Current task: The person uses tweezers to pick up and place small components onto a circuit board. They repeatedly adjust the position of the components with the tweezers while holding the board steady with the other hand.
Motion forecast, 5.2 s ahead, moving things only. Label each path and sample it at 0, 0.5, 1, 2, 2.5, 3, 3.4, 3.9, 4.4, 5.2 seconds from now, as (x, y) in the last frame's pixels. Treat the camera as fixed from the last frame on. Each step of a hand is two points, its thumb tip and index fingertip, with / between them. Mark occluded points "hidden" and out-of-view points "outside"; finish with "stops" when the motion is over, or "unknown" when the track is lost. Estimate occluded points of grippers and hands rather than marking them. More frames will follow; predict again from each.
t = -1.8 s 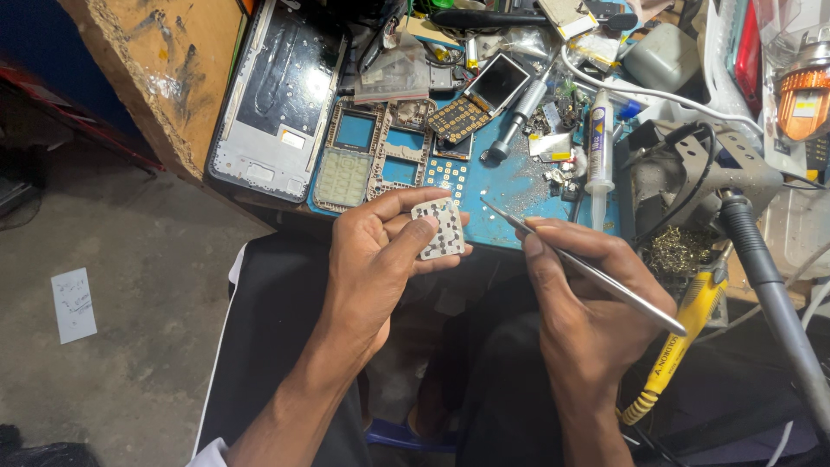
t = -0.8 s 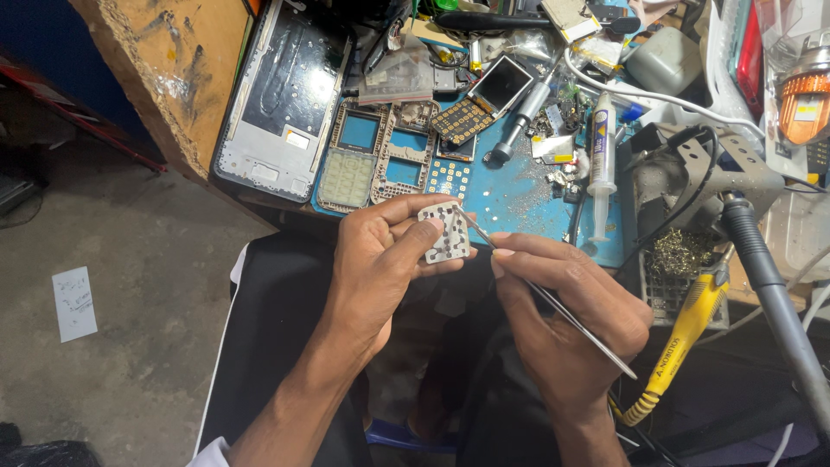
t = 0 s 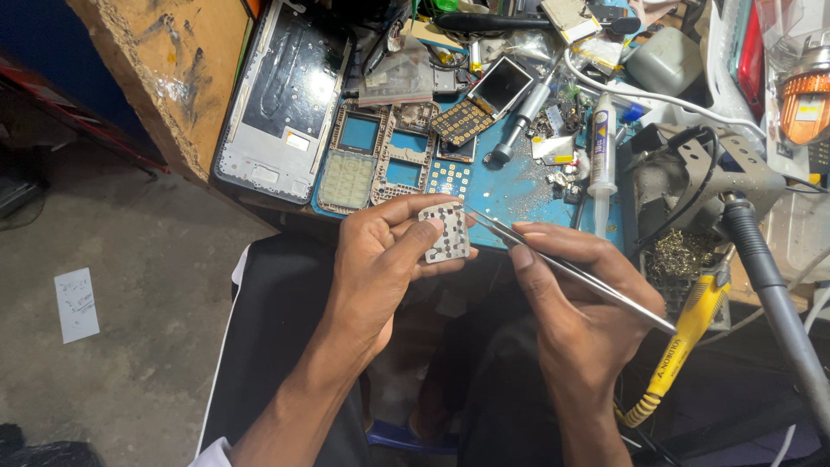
right hand: (522, 251)/(532, 237) (530, 246)/(543, 226) (536, 243)/(545, 227) (532, 246)/(543, 230) (534, 247)/(546, 231) (531, 249)/(544, 231) stops

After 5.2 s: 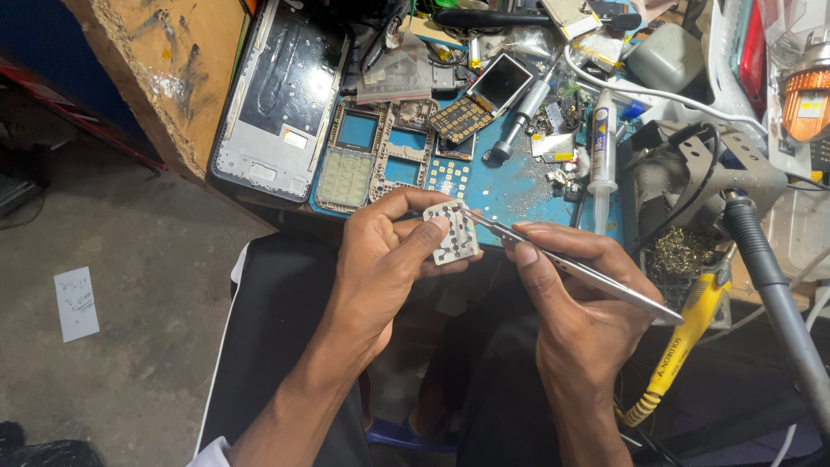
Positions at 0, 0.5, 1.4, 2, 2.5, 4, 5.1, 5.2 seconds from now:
small white keypad dome sheet: (451, 232) (451, 233) (451, 229) (449, 230) (448, 233) (456, 231) (492, 228) (494, 228)
metal tweezers: (573, 266) (573, 267) (573, 265) (575, 264) (573, 261) (592, 264) (639, 272) (643, 272)
left hand: (446, 218)/(455, 204) (445, 219)/(453, 208) (444, 214)/(454, 206) (446, 214)/(456, 203) (446, 218)/(456, 205) (454, 220)/(466, 196) (490, 214)/(500, 194) (495, 213)/(506, 194)
right hand: (526, 249)/(539, 233) (526, 250)/(538, 234) (526, 245)/(540, 232) (527, 244)/(542, 231) (523, 246)/(537, 229) (545, 243)/(562, 227) (590, 246)/(611, 233) (594, 246)/(615, 234)

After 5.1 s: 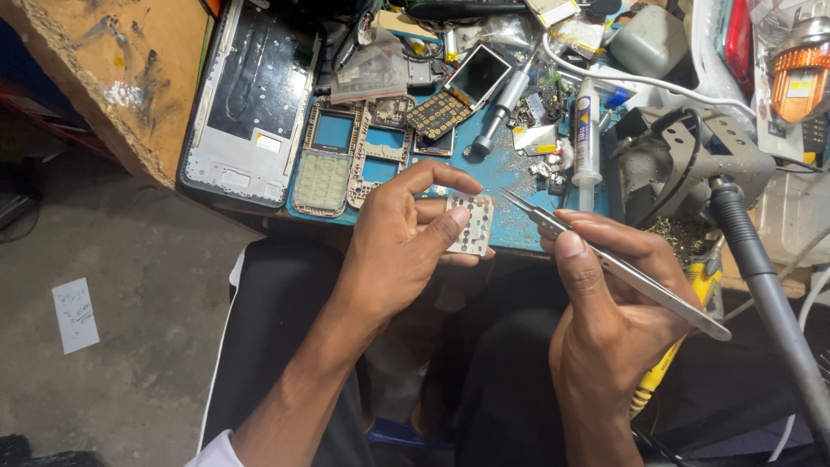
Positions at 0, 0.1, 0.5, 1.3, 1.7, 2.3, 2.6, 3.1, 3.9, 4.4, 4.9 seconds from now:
small white keypad dome sheet: (469, 224) (471, 225) (467, 236) (430, 226) (422, 231) (420, 233) (421, 234) (431, 242) stops
metal tweezers: (615, 265) (619, 265) (614, 265) (604, 266) (587, 274) (567, 276) (568, 278) (568, 277) (580, 279) (576, 283) (573, 284)
left hand: (467, 210)/(476, 190) (471, 209)/(482, 189) (468, 221)/(479, 206) (425, 209)/(434, 186) (418, 212)/(429, 193) (417, 214)/(429, 197) (417, 216)/(429, 196) (429, 224)/(438, 206) stops
right hand: (566, 239)/(586, 226) (570, 240)/(590, 226) (564, 239)/(585, 226) (552, 239)/(573, 226) (530, 245)/(539, 233) (515, 255)/(520, 240) (516, 255)/(520, 240) (516, 256)/(521, 239) (522, 254)/(528, 239) (521, 259)/(527, 242) (516, 261)/(524, 244)

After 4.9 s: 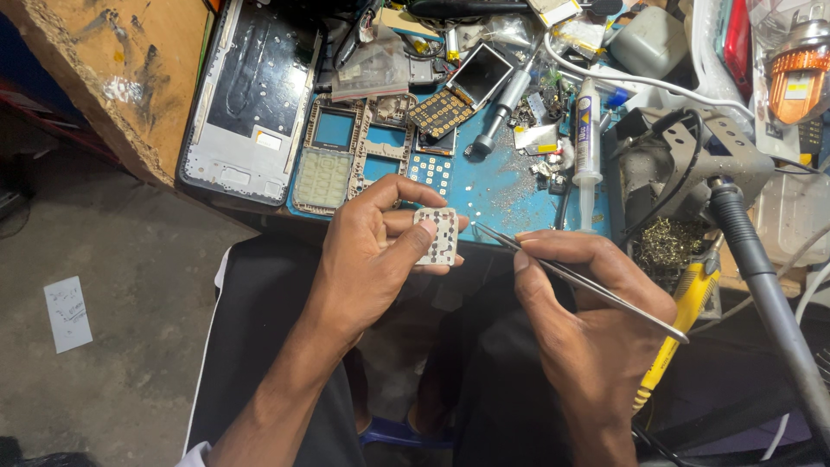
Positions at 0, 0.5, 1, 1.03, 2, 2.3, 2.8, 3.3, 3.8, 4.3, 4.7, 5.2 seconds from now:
metal tweezers: (581, 282) (579, 279) (576, 282) (576, 282) (566, 304) (559, 307) (551, 306) (560, 303) (563, 297) (569, 296) stops
right hand: (523, 258)/(532, 241) (524, 255)/(532, 238) (522, 255)/(529, 240) (522, 254)/(528, 240) (502, 264)/(521, 258) (498, 266)/(514, 258) (493, 269)/(510, 260) (500, 264)/(515, 259) (504, 264)/(518, 256) (510, 268)/(524, 257) (516, 262)/(528, 256) (517, 260)/(530, 251)

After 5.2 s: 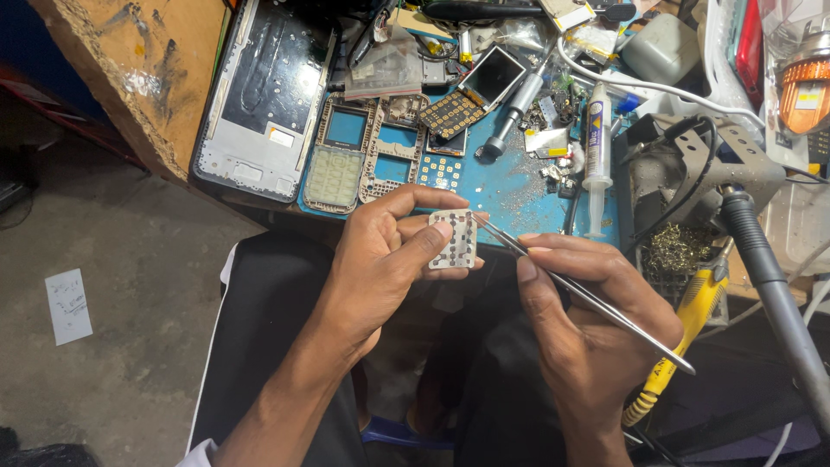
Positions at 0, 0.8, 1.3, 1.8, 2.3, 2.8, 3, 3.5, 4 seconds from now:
small white keypad dome sheet: (453, 239) (451, 237) (452, 238) (452, 237) (452, 238) (452, 238) (452, 239) (458, 245) (482, 275)
metal tweezers: (584, 294) (586, 296) (584, 297) (587, 297) (586, 298) (585, 299) (583, 299) (594, 280) (564, 276)
left hand: (451, 226)/(466, 204) (449, 225)/(464, 204) (451, 227)/(466, 205) (450, 226)/(465, 205) (450, 225)/(465, 204) (449, 226)/(464, 204) (450, 226)/(465, 205) (456, 230)/(471, 203) (480, 259)/(488, 201)
right hand: (526, 262)/(539, 253) (530, 265)/(542, 260) (528, 266)/(540, 263) (531, 265)/(544, 265) (532, 265)/(543, 264) (530, 267)/(541, 264) (529, 268)/(540, 265) (549, 254)/(556, 241) (519, 265)/(511, 243)

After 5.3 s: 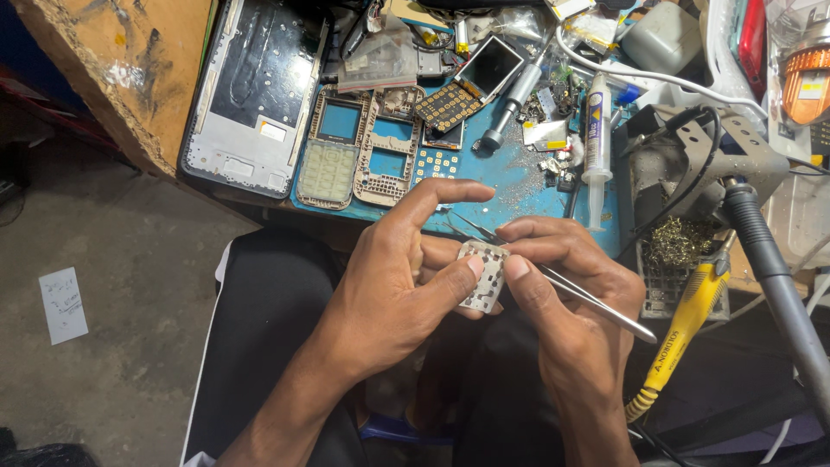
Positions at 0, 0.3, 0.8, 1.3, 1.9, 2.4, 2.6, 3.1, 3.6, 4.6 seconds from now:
small white keypad dome sheet: (480, 275) (479, 275) (478, 274) (481, 276) (480, 271) (441, 232) (434, 227) stops
metal tweezers: (551, 275) (553, 274) (550, 275) (551, 273) (548, 271) (578, 274) (571, 277) (564, 274) stops
left hand: (484, 266)/(487, 192) (483, 265)/(486, 194) (480, 263)/(482, 193) (484, 266)/(487, 195) (478, 259)/(486, 202) (441, 221)/(458, 197) (430, 212)/(445, 191) (432, 213)/(447, 192) (432, 213)/(448, 193) (430, 211)/(448, 199)
right hand: (511, 267)/(505, 255) (522, 262)/(506, 248) (512, 270)/(503, 246) (510, 269)/(506, 256) (516, 262)/(507, 248) (539, 254)/(557, 233) (532, 261)/(545, 244) (523, 261)/(537, 243) stops

